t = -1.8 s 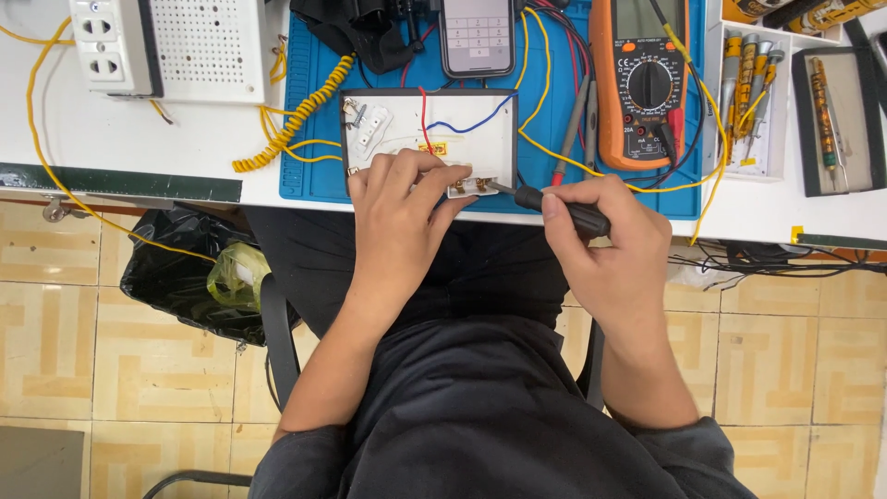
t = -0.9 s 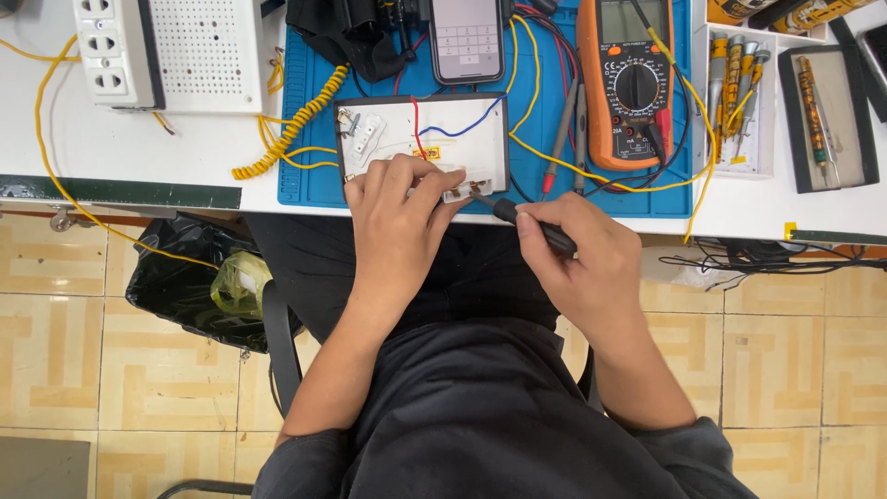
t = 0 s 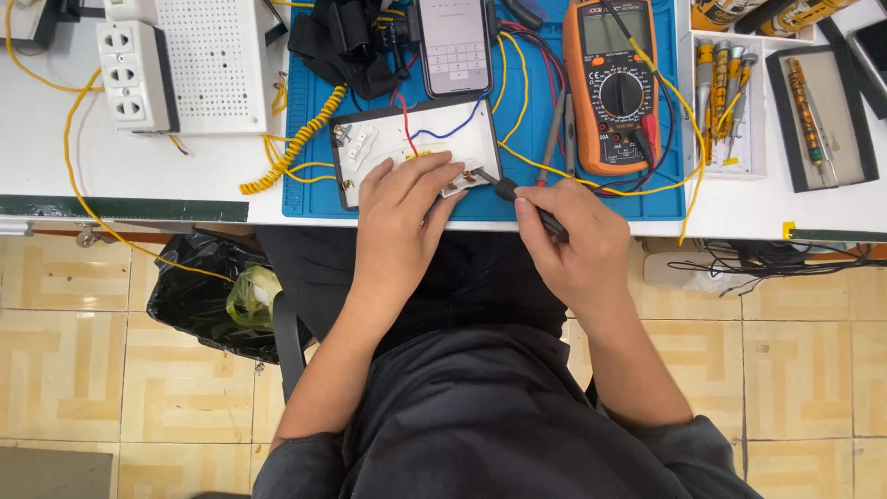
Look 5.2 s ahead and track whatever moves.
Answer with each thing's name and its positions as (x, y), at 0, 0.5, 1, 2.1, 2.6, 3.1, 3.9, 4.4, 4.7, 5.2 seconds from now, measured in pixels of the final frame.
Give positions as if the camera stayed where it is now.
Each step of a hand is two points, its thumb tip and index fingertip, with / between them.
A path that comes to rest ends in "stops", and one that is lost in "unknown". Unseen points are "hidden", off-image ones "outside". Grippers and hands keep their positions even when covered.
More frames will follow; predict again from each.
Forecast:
black-handled screwdriver: (524, 202) (530, 197) (545, 196) (469, 204) (461, 198) (454, 184) (466, 194) (464, 195) (451, 175) (449, 168)
small white socket module with brass terminals: (466, 179) (457, 165) (449, 151) (446, 158) (441, 159) (434, 169) (438, 162) (431, 167) (429, 169) (433, 160)
left hand: (461, 191)/(463, 165) (457, 167)/(468, 159) (437, 163)/(453, 133) (428, 171)/(441, 153) (426, 173)/(437, 152) (423, 174)/(432, 157) stops
right hand: (518, 197)/(516, 192) (525, 192)/(519, 182) (535, 200)/(539, 184) (464, 205)/(462, 198) (449, 172)/(442, 206) (441, 166)/(441, 192) (443, 163)/(441, 196) (442, 174)/(444, 187) (445, 192)/(450, 163) (449, 173)/(445, 133)

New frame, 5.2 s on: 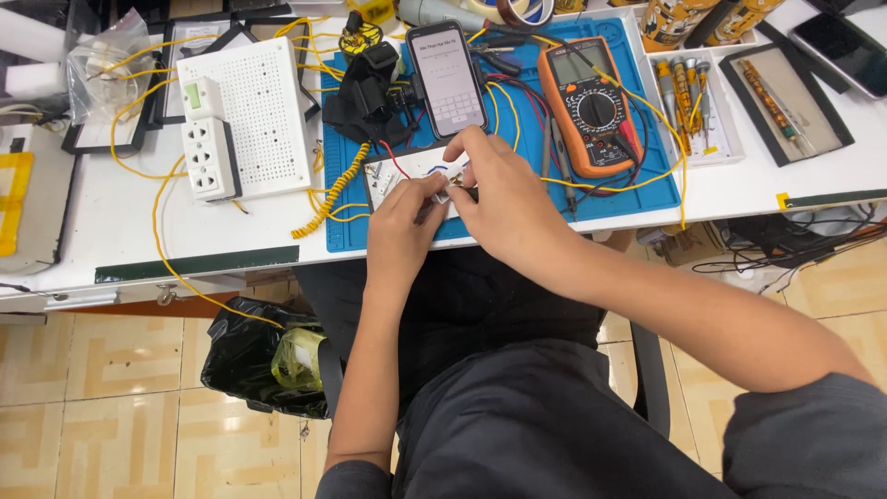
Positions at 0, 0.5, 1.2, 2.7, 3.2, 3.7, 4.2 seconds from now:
black-handled screwdriver: (462, 186) (459, 194) (468, 212) (473, 178) stops
small white socket module with brass terminals: (448, 187) (450, 179) (453, 168) (452, 163) (451, 166) (445, 180) (443, 187)
left hand: (444, 202)/(444, 184) (445, 199)/(443, 182) (445, 187)/(443, 165) (443, 183)/(441, 162) (445, 186)/(443, 164) (447, 195)/(445, 172) (447, 202)/(445, 178)
right hand: (463, 190)/(454, 158) (438, 191)/(456, 175) (464, 233)/(480, 217) (477, 206)/(499, 172) (461, 193)/(485, 170) (453, 191)/(485, 165) (465, 186)/(487, 160)

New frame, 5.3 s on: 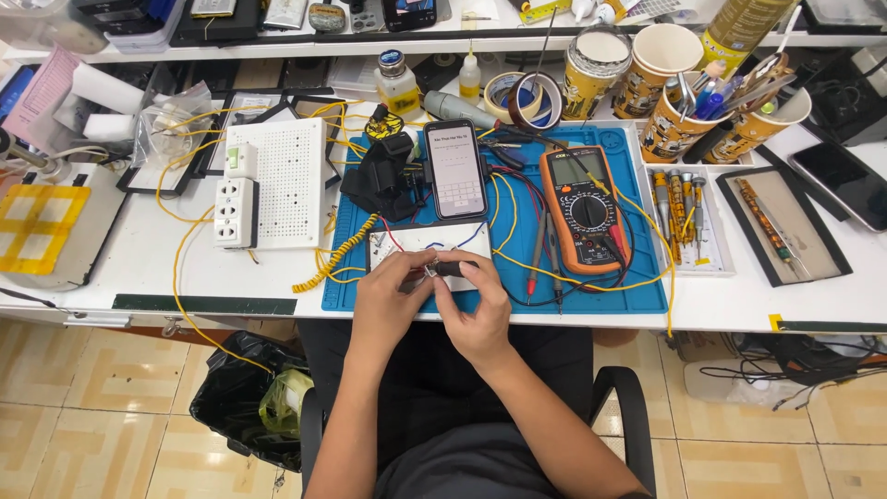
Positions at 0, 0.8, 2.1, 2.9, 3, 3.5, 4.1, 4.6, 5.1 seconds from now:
black-handled screwdriver: (449, 269) (456, 265) (456, 272) (458, 272) (462, 265) (471, 260) stops
right hand: (436, 275)/(462, 264) (442, 275)/(479, 244) (447, 276)/(470, 250) (450, 277)/(473, 250) (455, 275)/(486, 241) (464, 266)/(511, 235) (468, 266)/(514, 237) (471, 262)/(515, 231) (468, 262)/(510, 230)

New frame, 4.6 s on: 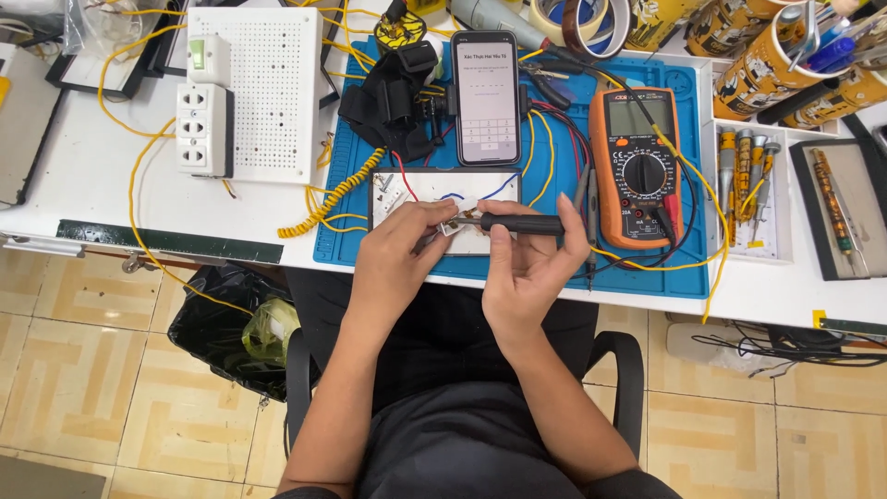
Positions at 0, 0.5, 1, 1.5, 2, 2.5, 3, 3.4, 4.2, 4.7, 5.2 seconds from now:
black-handled screwdriver: (511, 223) (509, 222) (510, 225) (511, 230) (511, 233) (516, 233) (519, 230) (519, 232) (489, 292) (508, 279) (533, 268)
left hand: (451, 232)/(456, 213) (450, 231)/(459, 215) (448, 230)/(459, 214) (446, 229)/(459, 213) (447, 221)/(466, 211) (450, 222)/(466, 210) (451, 217)/(463, 209) (448, 218)/(462, 210) (441, 217)/(455, 205) stops
right hand: (501, 230)/(564, 199) (496, 229)/(558, 196) (495, 230)/(555, 204) (498, 232)/(554, 211) (499, 233)/(555, 213) (500, 234)/(549, 228) (502, 229)/(552, 222) (508, 229)/(561, 216) (496, 297)/(463, 261) (509, 290)/(483, 246) (522, 269)/(511, 232)

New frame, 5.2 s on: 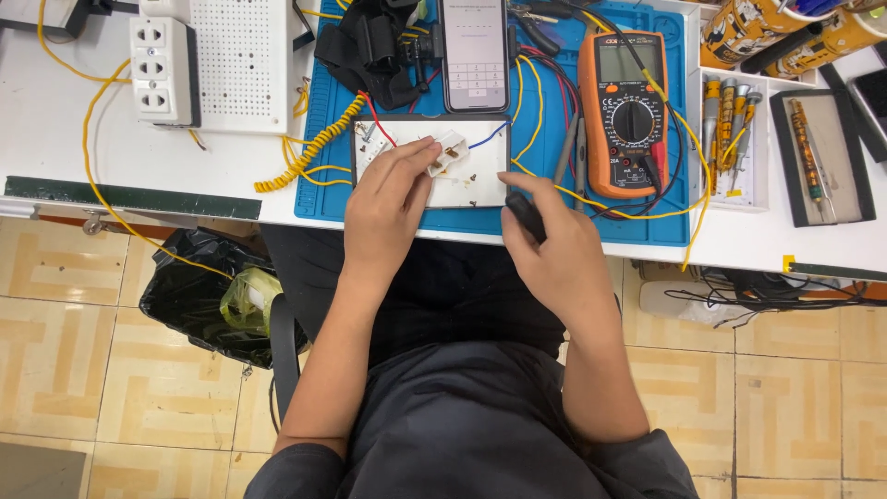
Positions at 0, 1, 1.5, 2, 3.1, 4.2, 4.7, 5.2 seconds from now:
black-handled screwdriver: (524, 213) (518, 215) (488, 205) (482, 204) (466, 204) (468, 178) (464, 182) (460, 187)
small white socket module with brass terminals: (446, 155) (448, 164) (448, 165) (446, 165) (441, 162) (445, 168) (441, 166) (427, 171)
right hand: (513, 215)/(502, 177) (509, 209)/(514, 202) (484, 203)/(479, 184) (475, 199)/(471, 187) (462, 198)/(470, 195) (456, 154)/(449, 182) (455, 161)/(449, 187) (448, 161)/(456, 162)

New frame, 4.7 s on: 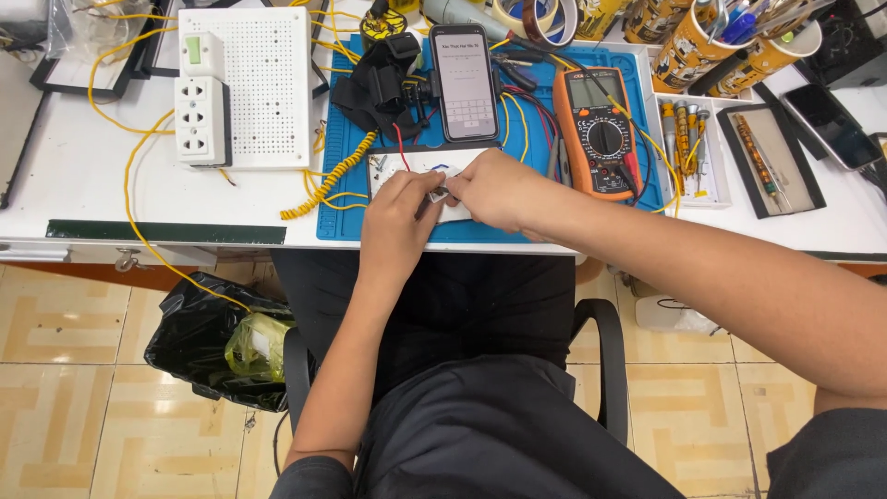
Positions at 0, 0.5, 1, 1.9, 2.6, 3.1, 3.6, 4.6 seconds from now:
right hand: (456, 181)/(451, 205) (452, 178)/(457, 181) (455, 169)/(473, 156) (468, 199)/(488, 196) (467, 193)/(496, 192) (474, 192)/(495, 187) (461, 197)/(474, 182) (474, 194)/(485, 170)

